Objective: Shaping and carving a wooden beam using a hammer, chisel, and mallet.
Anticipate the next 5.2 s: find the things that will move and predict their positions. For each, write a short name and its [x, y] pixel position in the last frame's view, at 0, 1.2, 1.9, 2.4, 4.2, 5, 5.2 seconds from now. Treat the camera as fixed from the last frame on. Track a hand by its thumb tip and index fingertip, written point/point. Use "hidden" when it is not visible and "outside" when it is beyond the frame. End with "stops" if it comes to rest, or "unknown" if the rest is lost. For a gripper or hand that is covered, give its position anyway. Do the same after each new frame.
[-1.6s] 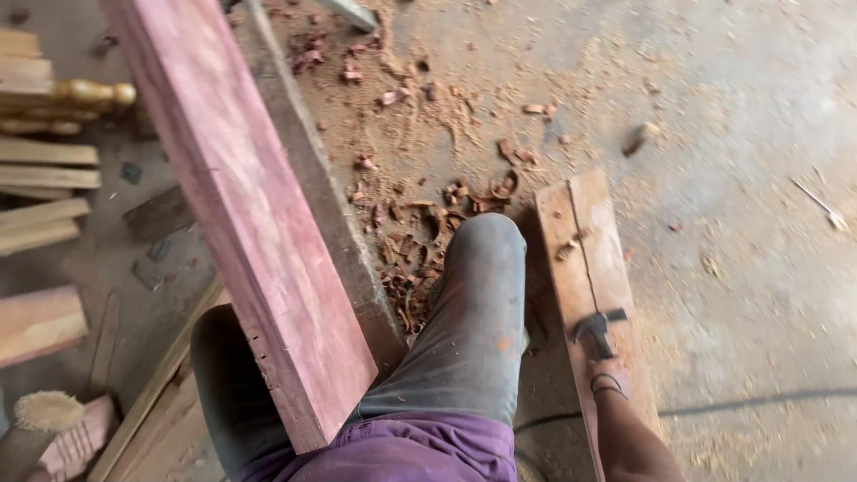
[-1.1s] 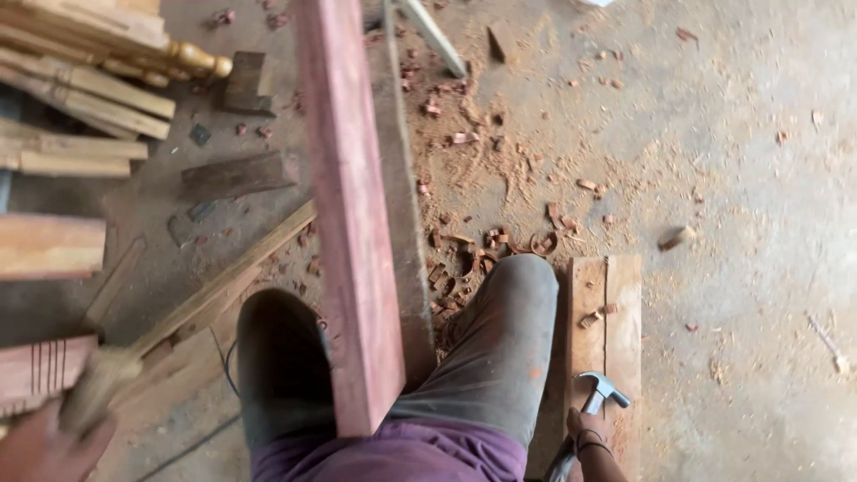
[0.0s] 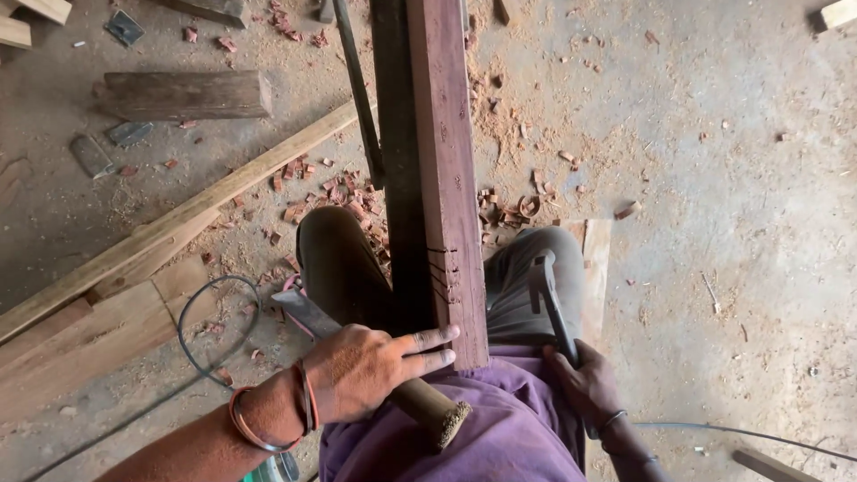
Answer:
claw hammer: [554, 308] [558, 304] [560, 301] [566, 324] [656, 212] [564, 195] outside
wooden-handled chisel: [395, 382] [388, 212] [547, 230] [526, 282] [499, 213] [492, 216] [470, 205]
left hand: [391, 369]/[446, 355] [462, 282]/[447, 186] [561, 275]/[567, 229] [533, 310]/[537, 263] [526, 270]/[529, 237] [510, 257]/[509, 196] [508, 248]/[504, 211]
right hand: [550, 350]/[555, 357] [545, 339]/[550, 352] [544, 324]/[548, 334] [547, 322]/[549, 333] [682, 331]/[733, 288] [662, 314]/[705, 277] [786, 205]/[817, 205]

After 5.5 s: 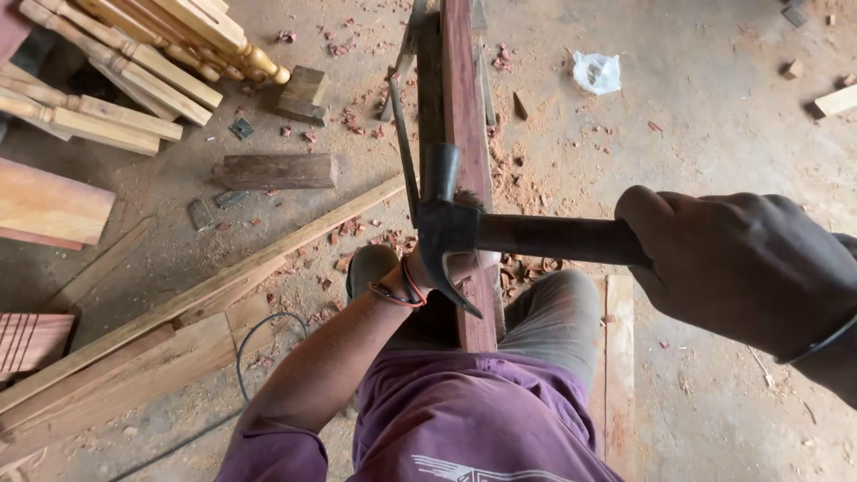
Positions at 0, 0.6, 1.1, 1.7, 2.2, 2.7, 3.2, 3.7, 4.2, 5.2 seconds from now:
claw hammer: [509, 234] [503, 195] [522, 188] [529, 194] [510, 222] [517, 219] [521, 201] [497, 185] [482, 237] [466, 239]
wooden-handled chisel: [466, 208] [454, 225] [477, 216] [484, 222] [471, 233] [463, 233] [459, 228] [448, 237] [450, 251] [446, 256]
left hand: [493, 256]/[488, 234] [492, 246]/[485, 233] [495, 227]/[498, 214] [515, 242]/[509, 230] [498, 244]/[489, 214] [496, 247]/[492, 213] [493, 253]/[485, 223] [485, 254]/[474, 243] [477, 259]/[468, 244] [472, 258]/[465, 252]
right hand: [616, 257]/[647, 252] [612, 220]/[618, 202] [623, 218]/[621, 200] [625, 227]/[622, 214] [604, 226]/[616, 218] [614, 222]/[621, 211] [607, 224]/[611, 203] [573, 230]/[581, 212] [580, 240]/[582, 222] [556, 239]/[561, 235]

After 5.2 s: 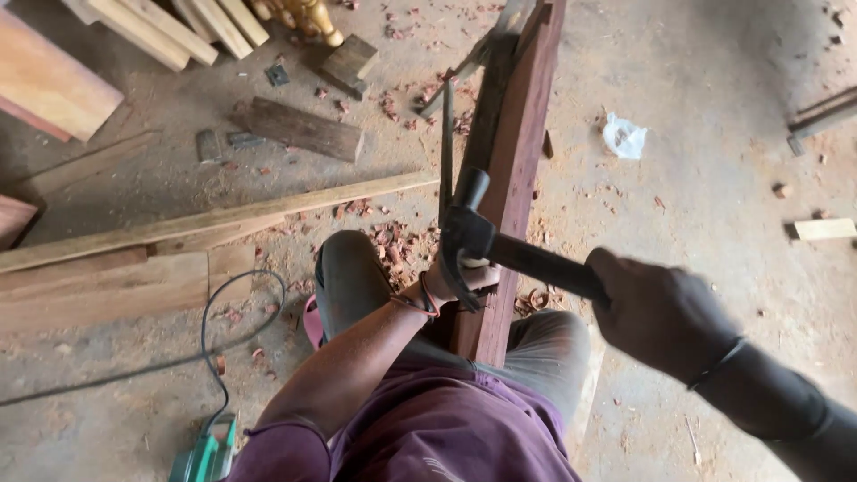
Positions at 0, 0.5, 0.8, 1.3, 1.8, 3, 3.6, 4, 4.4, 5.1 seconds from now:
claw hammer: [512, 252] [506, 246] [585, 190] [531, 218] [507, 257] [617, 241] [541, 177] [755, 95] [541, 182] [677, 80]
wooden-handled chisel: [473, 261] [468, 258] [476, 241] [471, 244] [471, 261] [452, 237] [438, 229] [481, 235] [490, 229] [481, 225]
left hand: [497, 271]/[493, 263] [497, 270]/[496, 256] [505, 268]/[510, 251] [495, 268]/[473, 267] [493, 271]/[491, 262] [493, 267]/[485, 258] [492, 263]/[489, 246] [515, 271]/[508, 261] [515, 273]/[511, 263] [515, 262]/[511, 251]
right hand: [601, 280]/[608, 277] [601, 277]/[603, 267] [621, 240]/[636, 231] [599, 273]/[608, 262] [586, 283]/[595, 273] [623, 302]/[643, 279] [590, 276]/[608, 220] [649, 229]/[677, 199] [604, 271]/[643, 250] [623, 223]/[664, 200]

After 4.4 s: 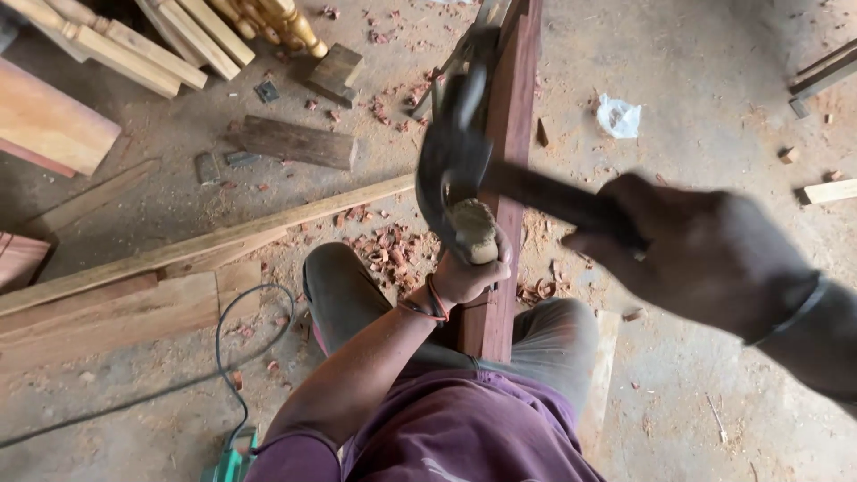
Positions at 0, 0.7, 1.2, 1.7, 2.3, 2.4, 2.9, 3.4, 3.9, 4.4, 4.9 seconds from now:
claw hammer: [509, 181] [604, 66] outside [786, 20] [715, 102] [519, 230] [511, 222] [498, 229] [533, 134] [657, 101] [657, 90]
wooden-handled chisel: [475, 233] [466, 230] [474, 226] [478, 223] [480, 219] [483, 238] [476, 233] [470, 244] [463, 239] [459, 239] [457, 249]
left hand: [507, 272]/[501, 263] [506, 261]/[500, 251] [511, 260]/[506, 249] [512, 252]/[507, 242] [515, 248]/[507, 241] [512, 246]/[507, 237] [506, 248]/[500, 240] [503, 253]/[502, 247] [499, 259]/[492, 250] [496, 264]/[488, 254] [494, 274]/[486, 265]
right hand: [584, 258]/[620, 232] [579, 211]/[620, 182] [710, 178]/[751, 148] [722, 186]/[770, 158] [643, 217]/[665, 209] [573, 269]/[603, 255] [562, 257]/[587, 244] [550, 261]/[578, 251] [575, 236]/[601, 218] [606, 198]/[627, 171] [607, 203]/[629, 168]

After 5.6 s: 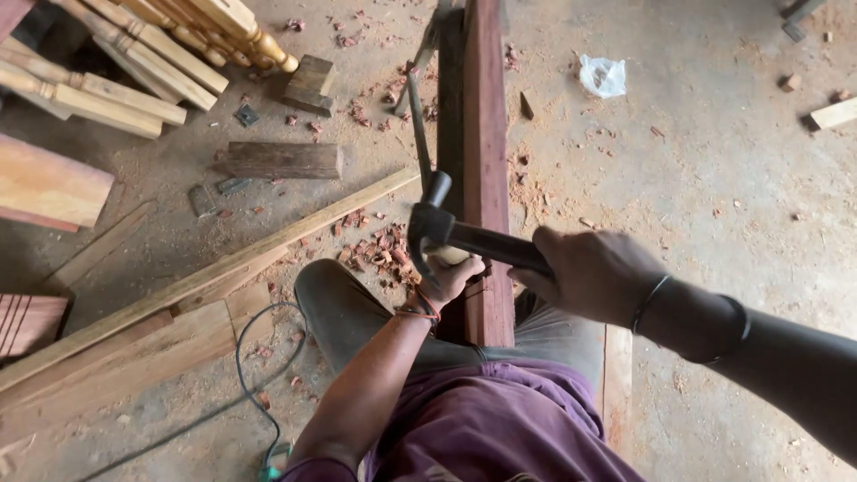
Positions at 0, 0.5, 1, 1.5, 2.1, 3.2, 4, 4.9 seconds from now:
claw hammer: [469, 238] [486, 248] [475, 242] [488, 220] [482, 261] [647, 198] [591, 204] [679, 158]
wooden-handled chisel: [450, 254] [459, 262] [453, 260] [456, 254] [460, 267] [469, 227] [460, 227] [468, 225]
left hand: [478, 266]/[476, 256] [486, 268]/[486, 263] [489, 267]/[482, 256] [491, 267]/[487, 226] [490, 275]/[475, 220] [512, 249]/[499, 227] [507, 246]/[497, 243] [508, 248]/[498, 215]
right hand: [519, 280]/[549, 258] [527, 271]/[559, 256] [527, 279]/[555, 253] [527, 272]/[558, 243] [522, 302]/[543, 274] [646, 276]/[669, 270] [617, 280]/[642, 268] [612, 263]/[641, 227]

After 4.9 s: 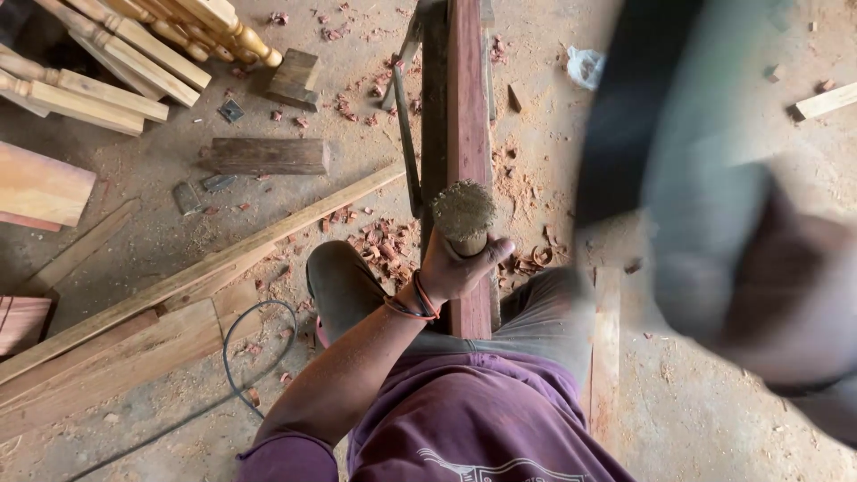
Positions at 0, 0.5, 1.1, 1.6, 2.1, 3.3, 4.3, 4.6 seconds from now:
claw hammer: [683, 161] [703, 128] [600, 143] [577, 149] [517, 216] [565, 128] [478, 142] [504, 138]
wooden-handled chisel: [465, 222] [469, 223] [453, 223] [439, 232] [414, 222] [427, 238] [424, 253] [423, 253]
left hand: [505, 246]/[495, 213] [512, 249]/[505, 219] [500, 242]/[488, 239] [487, 250]/[491, 238] [483, 246]/[470, 245] [474, 252]/[470, 239] [478, 263]/[461, 254] [471, 257]/[449, 250]
right hand: [611, 268]/[642, 231] [615, 259]/[648, 225] [633, 257]/[677, 238] [623, 268]/[670, 236] [573, 300]/[615, 258] [626, 245]/[666, 216] [569, 266]/[619, 211] [584, 258]/[629, 208]

